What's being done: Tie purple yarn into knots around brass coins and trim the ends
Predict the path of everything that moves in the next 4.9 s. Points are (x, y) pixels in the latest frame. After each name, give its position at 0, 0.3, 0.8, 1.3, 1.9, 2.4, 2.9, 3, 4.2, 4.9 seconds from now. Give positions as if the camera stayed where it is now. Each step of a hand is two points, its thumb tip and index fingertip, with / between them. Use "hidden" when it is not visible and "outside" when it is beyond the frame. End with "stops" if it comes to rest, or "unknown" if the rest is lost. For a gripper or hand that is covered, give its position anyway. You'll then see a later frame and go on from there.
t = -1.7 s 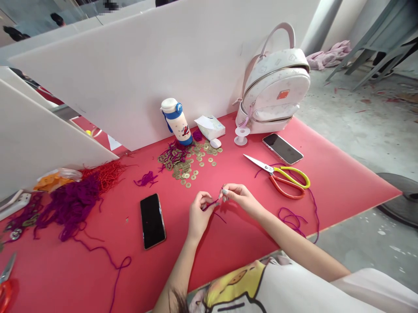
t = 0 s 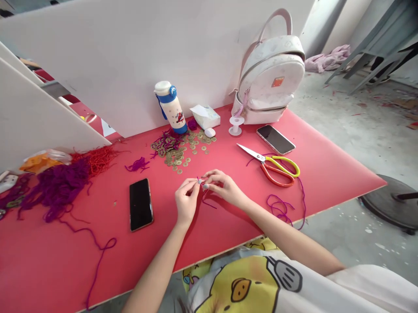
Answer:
purple yarn strand with brass coins: (200, 183) (205, 185) (202, 187) (210, 191) (199, 185) (205, 187) (206, 185) (208, 185) (206, 186) (202, 184)
left hand: (199, 181)/(204, 183) (208, 187)/(210, 190) (200, 184)/(203, 186) (210, 191)/(211, 195) (197, 180)/(199, 182) (203, 185)/(206, 187) (205, 186)/(209, 187) (204, 185)/(208, 186) (203, 185)/(206, 187) (202, 183)/(204, 185)
right hand: (204, 185)/(204, 189) (210, 181)/(207, 185) (206, 187)/(208, 192) (213, 173)/(220, 187) (200, 192)/(198, 188) (209, 184)/(206, 190) (211, 175)/(211, 184) (213, 172)/(212, 183) (213, 176)/(219, 190) (204, 193)/(206, 194)

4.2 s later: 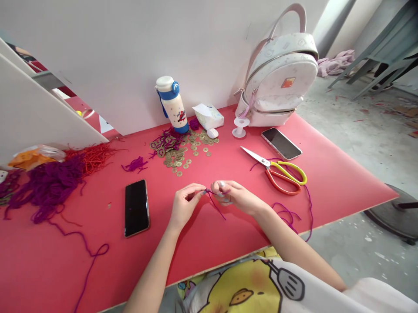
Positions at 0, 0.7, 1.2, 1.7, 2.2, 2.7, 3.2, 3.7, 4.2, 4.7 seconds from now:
purple yarn strand with brass coins: (208, 191) (204, 189) (205, 188) (209, 195) (205, 193) (204, 188) (205, 191) (211, 195) (200, 195) (202, 192)
left hand: (205, 190)/(208, 192) (203, 187)/(205, 189) (206, 190)/(204, 189) (210, 196)/(209, 192) (205, 188)/(204, 191) (203, 189)/(205, 191) (202, 189)/(205, 192) (211, 195)/(211, 199) (199, 185)/(200, 188) (203, 188)/(205, 192)
right hand: (217, 182)/(222, 196) (205, 198)/(207, 200) (208, 193)/(204, 191) (221, 175)/(223, 195) (228, 169)/(226, 166) (209, 192)/(205, 197) (209, 188)/(210, 195) (211, 185)/(217, 197) (207, 191)/(201, 192) (204, 199)/(203, 204)

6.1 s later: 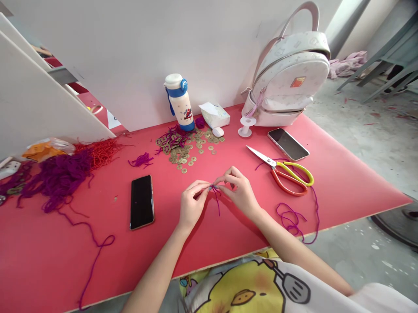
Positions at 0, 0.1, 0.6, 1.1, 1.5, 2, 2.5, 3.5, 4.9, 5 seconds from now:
right hand: (217, 184)/(213, 186) (217, 185)/(214, 186) (215, 187)/(212, 189) (215, 187)/(215, 187) (212, 188)/(216, 188) (214, 189)/(220, 191) (214, 186)/(215, 187) (218, 180)/(223, 195) (210, 191)/(217, 194) (213, 186)/(219, 195)

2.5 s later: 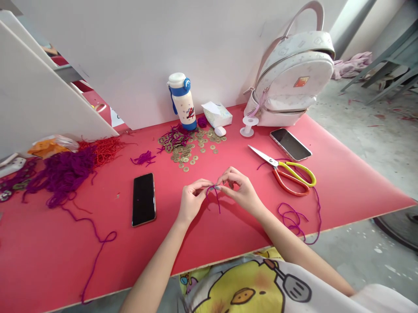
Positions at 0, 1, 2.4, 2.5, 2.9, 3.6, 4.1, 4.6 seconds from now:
left hand: (212, 186)/(215, 188) (213, 185)/(215, 187) (214, 187)/(212, 185) (216, 189)/(214, 187) (217, 192)/(216, 187) (208, 182)/(209, 187) (214, 188)/(214, 193) (216, 188)/(215, 192)
right hand: (215, 184)/(216, 186) (220, 178)/(224, 193) (211, 189)/(218, 193) (215, 184)/(220, 193) (224, 177)/(231, 189) (211, 192)/(211, 197) (217, 185)/(216, 191) (219, 183)/(222, 192)

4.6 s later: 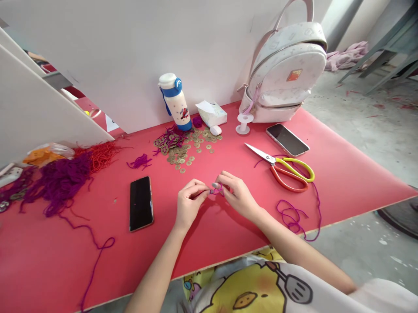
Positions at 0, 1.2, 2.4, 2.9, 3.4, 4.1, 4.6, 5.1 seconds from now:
purple yarn strand with brass coins: (214, 191) (205, 192) (206, 192) (206, 191) (205, 190) (212, 188) stops
left hand: (212, 189)/(212, 193) (203, 184)/(204, 185) (202, 183)/(204, 184) (202, 183)/(204, 184) (201, 184)/(204, 185) (210, 189)/(214, 189) (208, 188)/(212, 188) (209, 189)/(213, 192)
right hand: (215, 183)/(219, 193) (213, 197)/(207, 200) (215, 195)/(208, 201) (214, 195)/(207, 200) (214, 198)/(207, 203) (219, 180)/(216, 191) (216, 183)/(211, 185) (214, 185)/(213, 189)

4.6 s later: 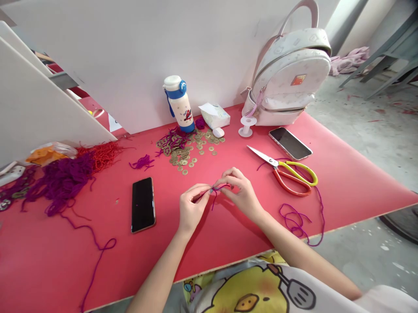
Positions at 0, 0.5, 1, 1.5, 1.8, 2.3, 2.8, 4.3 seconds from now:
right hand: (220, 185)/(214, 188) (218, 188)/(217, 191) (219, 186)/(215, 189) (216, 189)/(214, 192) (215, 192)/(216, 194) (219, 185)/(217, 186) (223, 178)/(229, 195) (215, 187)/(206, 185)

